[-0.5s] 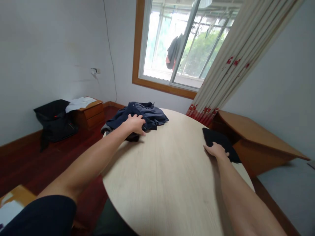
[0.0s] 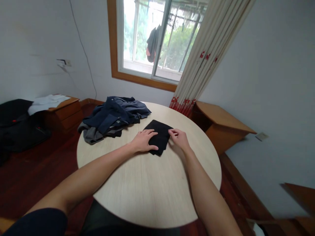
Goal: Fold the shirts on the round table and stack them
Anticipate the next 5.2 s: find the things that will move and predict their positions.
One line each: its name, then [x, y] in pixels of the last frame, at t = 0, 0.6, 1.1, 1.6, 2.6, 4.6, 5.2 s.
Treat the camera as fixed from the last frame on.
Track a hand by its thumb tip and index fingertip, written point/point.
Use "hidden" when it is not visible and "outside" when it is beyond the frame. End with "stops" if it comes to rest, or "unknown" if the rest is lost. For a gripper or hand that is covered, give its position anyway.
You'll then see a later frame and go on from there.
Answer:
black polo shirt with striped sleeve: [159, 136] [150, 145] [149, 163] [149, 165] [146, 171] [158, 137] [166, 148]
left hand: [157, 148]/[157, 134] [150, 126]/[150, 129] [141, 140]/[150, 135] [143, 153]/[142, 151] [154, 141]/[153, 130] [136, 117]/[136, 113] [153, 143]/[158, 139]
right hand: [169, 131]/[167, 131] [163, 133]/[165, 137] [178, 133]/[177, 132] [170, 139]/[168, 138] [184, 130]/[183, 127] [179, 135]/[186, 129] [174, 134]/[169, 129]

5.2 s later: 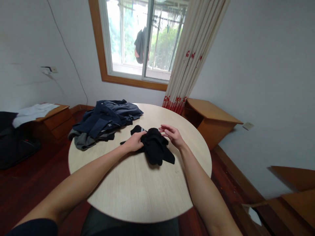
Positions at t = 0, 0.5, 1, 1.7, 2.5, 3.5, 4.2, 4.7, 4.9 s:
black polo shirt with striped sleeve: [155, 146] [124, 132] [104, 124] [94, 123] [91, 126] [91, 126] [89, 125] [122, 130] [139, 142]
right hand: [163, 132]/[159, 127] [161, 131]/[159, 131] [159, 136]/[158, 136] [159, 138]/[158, 139] [156, 137]/[157, 142] [157, 138]/[161, 143] [158, 139]/[159, 142] [160, 131]/[157, 134] [158, 132]/[157, 131]

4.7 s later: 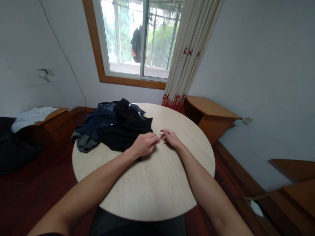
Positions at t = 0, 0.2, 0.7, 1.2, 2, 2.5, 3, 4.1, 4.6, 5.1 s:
black polo shirt with striped sleeve: [125, 130] [143, 141] [147, 139] [152, 139] [156, 140] [145, 137] [147, 138] [154, 164] [153, 163] [152, 150]
left hand: [157, 141]/[161, 142] [157, 137]/[157, 135] [143, 146]/[142, 143] [148, 128]/[150, 134] [143, 140]/[146, 138] [113, 121]/[115, 111] [145, 161]/[147, 155] [109, 114]/[107, 108] [148, 128]/[146, 125] [145, 119]/[140, 116]
right hand: [162, 130]/[160, 132] [160, 131]/[159, 130] [162, 132]/[163, 132] [166, 127]/[168, 130] [177, 130]/[180, 129] [181, 128]/[181, 126] [165, 151]/[163, 150] unknown

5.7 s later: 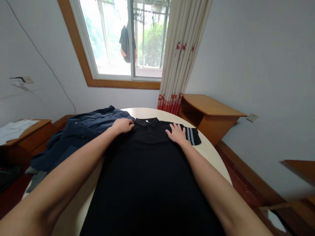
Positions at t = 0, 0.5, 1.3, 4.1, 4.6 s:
left hand: [133, 127]/[132, 124] [113, 123]/[110, 121] [135, 147]/[133, 138] unknown
right hand: [167, 130]/[171, 125] [166, 132]/[169, 128] [162, 141]/[165, 134] [158, 142]/[159, 137] [158, 142]/[159, 137]

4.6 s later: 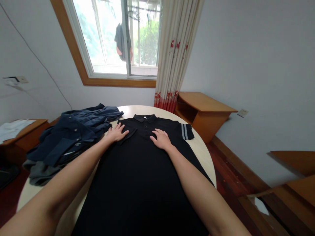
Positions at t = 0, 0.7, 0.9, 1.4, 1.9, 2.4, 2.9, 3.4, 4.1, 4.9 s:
black polo shirt with striped sleeve: [140, 170] [143, 167] [144, 166] [146, 167] [145, 168] [145, 166] [146, 164] [147, 150] [147, 154] [150, 153]
left hand: [128, 130]/[124, 125] [129, 126]/[124, 121] [130, 126]/[126, 122] [131, 130]/[127, 126] [131, 131]/[128, 126] [131, 131]/[128, 126] [136, 130]/[132, 124] [138, 119]/[134, 115] [135, 140]/[133, 132] [122, 163]/[121, 151]
right hand: [150, 136]/[152, 132] [164, 127]/[165, 125] [185, 129]/[192, 127] [185, 125]/[188, 126] [158, 133]/[159, 132] [162, 126]/[166, 123] [157, 128]/[162, 124] [157, 117]/[161, 115] [159, 134]/[162, 129] [185, 150]/[188, 143]

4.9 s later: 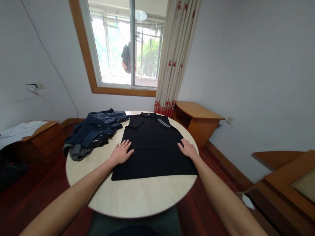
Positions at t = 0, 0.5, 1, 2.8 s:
black polo shirt with striped sleeve: [153, 146] [150, 147] [151, 147] [161, 144]
left hand: [133, 150]/[131, 143] [125, 148]/[123, 146] [128, 151]/[127, 146] [137, 116]/[139, 116]
right hand: [179, 143]/[182, 140] [153, 139]/[154, 136] [151, 143]/[151, 141] [152, 151]/[147, 151]

